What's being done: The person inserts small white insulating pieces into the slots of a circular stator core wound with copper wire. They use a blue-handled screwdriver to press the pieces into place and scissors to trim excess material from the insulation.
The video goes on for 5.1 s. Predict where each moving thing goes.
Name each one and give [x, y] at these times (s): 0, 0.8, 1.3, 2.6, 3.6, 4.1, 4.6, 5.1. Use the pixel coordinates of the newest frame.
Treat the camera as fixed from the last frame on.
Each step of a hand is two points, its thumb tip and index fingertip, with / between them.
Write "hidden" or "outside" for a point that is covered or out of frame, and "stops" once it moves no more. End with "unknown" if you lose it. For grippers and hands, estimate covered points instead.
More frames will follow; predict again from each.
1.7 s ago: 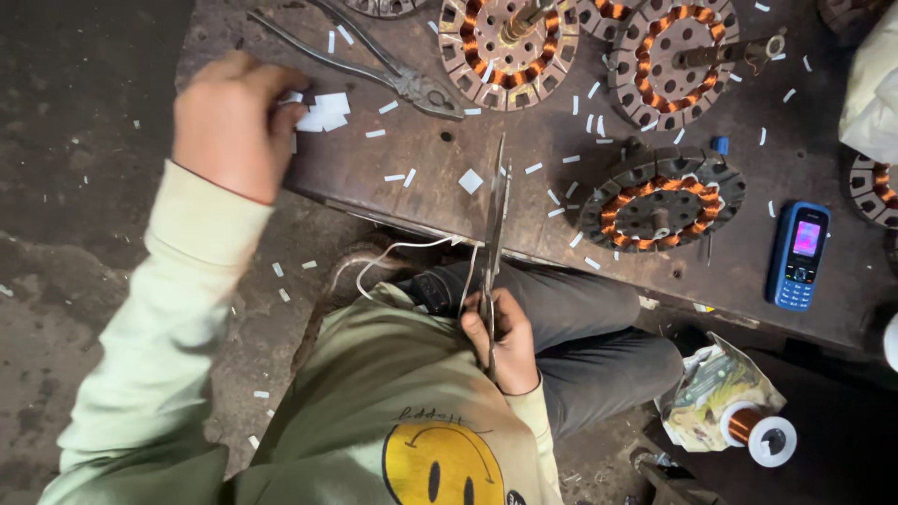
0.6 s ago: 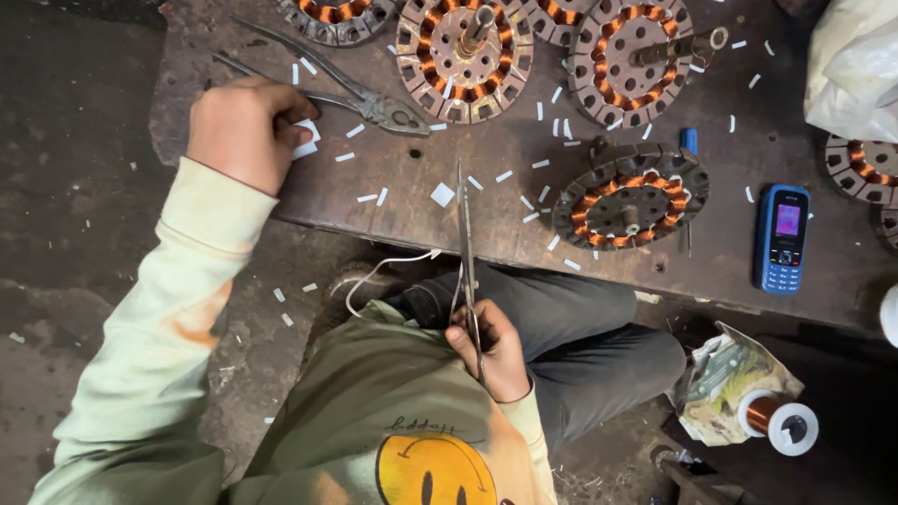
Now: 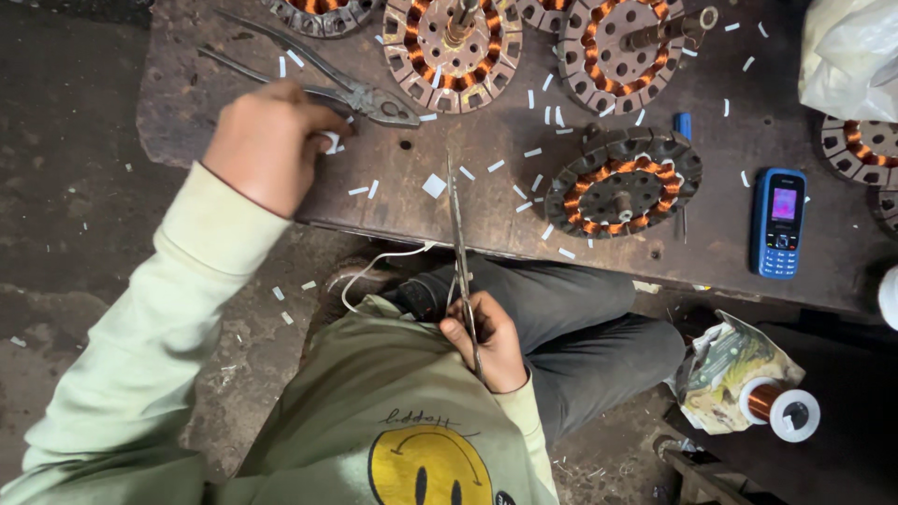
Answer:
large metal scissors: [462, 264] [459, 267] [455, 265] [466, 248] [463, 252] [468, 256] [473, 258] [479, 257]
small white insulating paper pieces: [331, 142] [371, 168] [371, 176] [484, 201] [489, 210] [496, 216] [501, 228] [496, 206]
left hand: [322, 142]/[340, 122] [367, 172]/[373, 157] [366, 172]/[370, 161] [468, 209]/[469, 192] [466, 216]/[470, 201] [473, 221]/[476, 206] [477, 231]/[482, 216] [477, 203]/[486, 189]
right hand: [444, 324]/[457, 318] [441, 324]/[455, 319] [440, 325]/[453, 318] [432, 293]/[458, 293] [442, 299]/[461, 303] [453, 294]/[466, 297] [445, 288]/[466, 291] [450, 291]/[474, 319]

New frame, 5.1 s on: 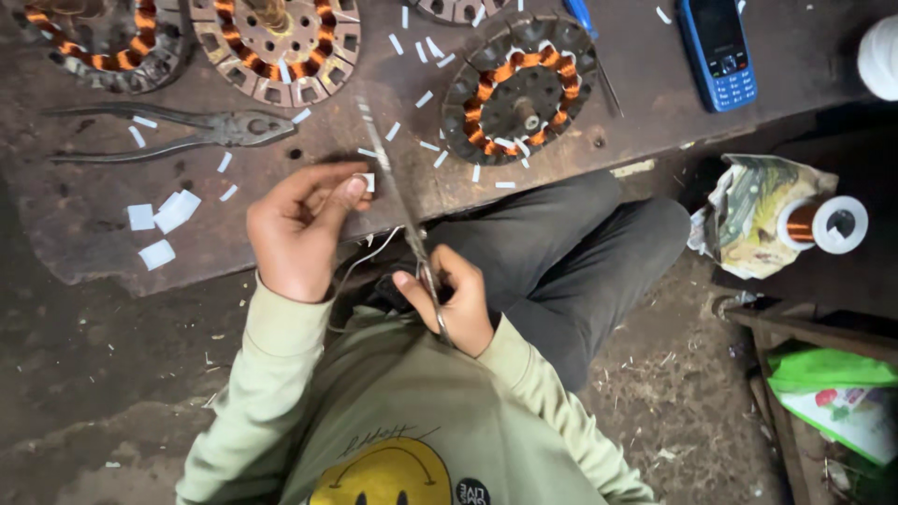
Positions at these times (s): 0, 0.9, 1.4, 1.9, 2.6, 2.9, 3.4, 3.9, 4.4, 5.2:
large metal scissors: [411, 229] [440, 227] [432, 220] [430, 217] [430, 214] [429, 213] [430, 210] [428, 210] [427, 210] [437, 210]
small white insulating paper pieces: [365, 182] [293, 187] stops
left hand: [357, 186]/[359, 167] [117, 203]/[110, 209] [171, 217]/[131, 207] [167, 218]/[131, 198] [146, 217]/[132, 198] [160, 221]/[141, 206] [142, 218]/[142, 201] [139, 231]/[148, 214] [154, 228]/[148, 212] [157, 227]/[149, 205]

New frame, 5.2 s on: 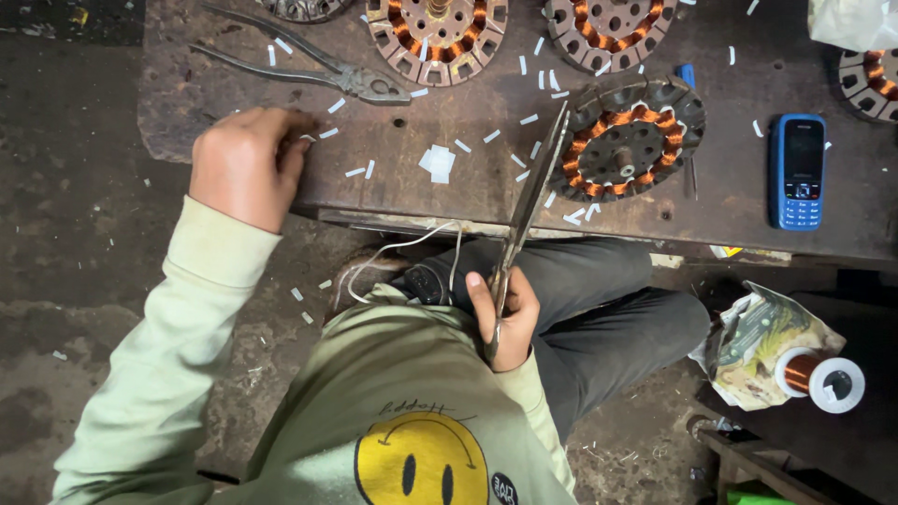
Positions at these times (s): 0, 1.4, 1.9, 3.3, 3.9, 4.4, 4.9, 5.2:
large metal scissors: [514, 238] [520, 226] [519, 229] [474, 242] [471, 249] stops
small white insulating paper pieces: [307, 137] hidden hidden [483, 196] [491, 203] stops
left hand: [299, 148]/[305, 128] [319, 142]/[315, 129] [323, 143]/[322, 132] [476, 203]/[477, 189] [480, 208]/[481, 194] [475, 206]/[474, 191] [477, 211]/[477, 195] [481, 209]/[483, 193]
right hand: [472, 279]/[488, 297] [480, 277]/[489, 287] [483, 277]/[490, 286] [436, 281]/[455, 282] [430, 285]/[455, 292] [425, 295]/[461, 280] stops

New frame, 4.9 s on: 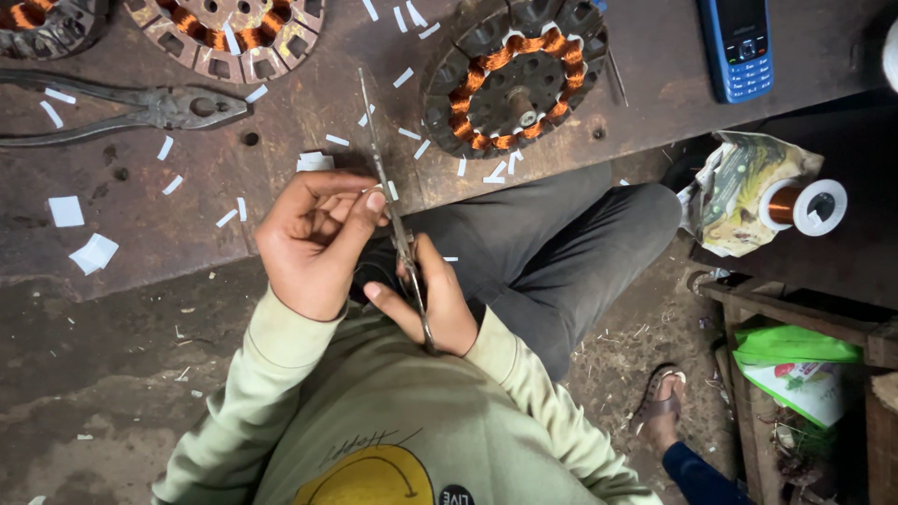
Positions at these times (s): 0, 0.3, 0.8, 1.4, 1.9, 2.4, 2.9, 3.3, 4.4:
large metal scissors: [400, 234] [399, 235] [405, 221] [430, 220] [419, 212] [404, 211] [424, 216] [431, 225] [442, 238]
small white insulating paper pieces: hidden hidden hidden hidden [397, 146] [388, 161] [421, 184] [442, 195] [458, 218]
left hand: [372, 204]/[364, 185] [372, 203]/[366, 183] [332, 190]/[330, 170] [381, 177]/[383, 159] [378, 154]/[381, 139] [364, 173]/[353, 153] [401, 193]/[396, 180] [421, 200]/[413, 189] [431, 219]/[415, 217]
right hand: [369, 291]/[407, 273] [368, 300]/[405, 274] [381, 287]/[416, 275] [391, 284]/[424, 272] [388, 283]/[422, 272] [384, 280]/[420, 265] [400, 280]/[438, 279] [406, 286]/[441, 266] [443, 287]/[467, 271]

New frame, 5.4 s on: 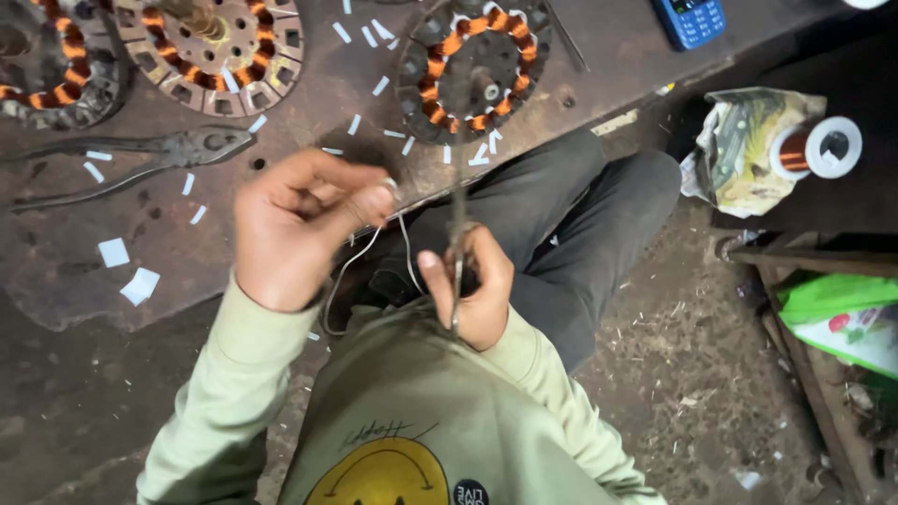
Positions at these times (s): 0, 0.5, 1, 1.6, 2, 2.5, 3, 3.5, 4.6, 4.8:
large metal scissors: [457, 224] [503, 186] [477, 184] [449, 189] [449, 192] [451, 188] [457, 186] [451, 190] [435, 190] [434, 191]
small white insulating paper pieces: [390, 188] [321, 178] [327, 160] stops
small white insulating paper pieces: [139, 286] [139, 286] [139, 286] [158, 289] [144, 294] [118, 276] [139, 273] [157, 282] [176, 257] [175, 257]
left hand: [378, 196]/[374, 184] [280, 170]/[279, 154] [121, 279]/[89, 266] [159, 290]/[129, 285] [157, 297]/[130, 290] [117, 281]/[108, 267] [149, 288]/[124, 260] [217, 305]/[150, 272] [172, 270]/[170, 244] [175, 267]/[169, 249]
right hand: [431, 255]/[455, 265] [455, 243]/[463, 250] [438, 247]/[446, 246] [424, 254]/[435, 256] [425, 254]/[437, 258] [427, 253]/[444, 259] [433, 248]/[448, 257] [432, 248]/[445, 256] [424, 254]/[448, 264] [422, 256]/[449, 265]

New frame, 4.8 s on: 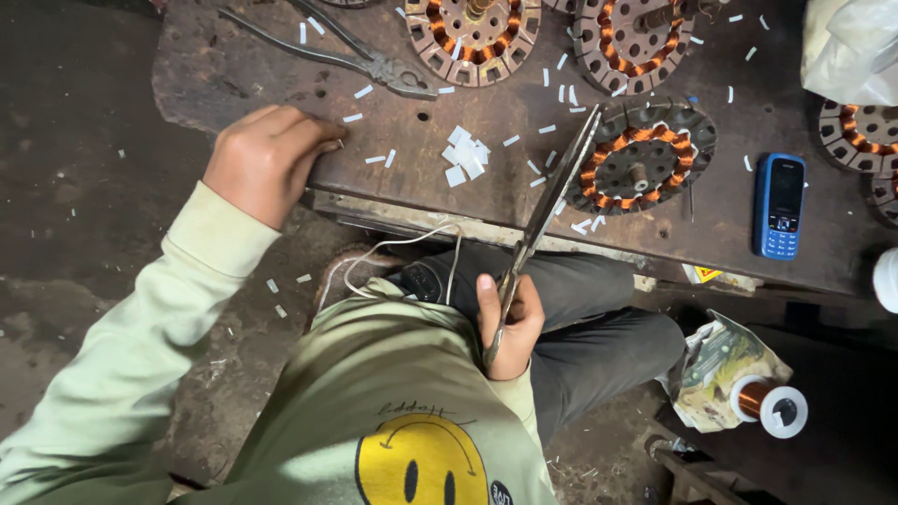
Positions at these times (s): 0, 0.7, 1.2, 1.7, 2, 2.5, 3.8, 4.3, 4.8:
large metal scissors: [529, 241] [520, 239] [471, 235] [471, 237] [471, 239] [481, 235] [478, 243] stops
small white insulating paper pieces: [338, 142] [455, 139] [513, 191] [518, 195] [519, 197] [513, 208] stops
left hand: [324, 147]/[338, 132] [439, 145]/[438, 133] [498, 190]/[493, 185] [505, 195]/[502, 186] [505, 197]/[505, 191] [499, 208]/[500, 201] [499, 215]/[497, 204] stops
right hand: [483, 281]/[496, 302] [465, 297]/[477, 269] [433, 275]/[456, 271] [442, 280]/[460, 265] [449, 283]/[460, 273] [452, 272]/[471, 246] [445, 271]/[474, 245] [455, 280]/[476, 248] [459, 282]/[474, 255]

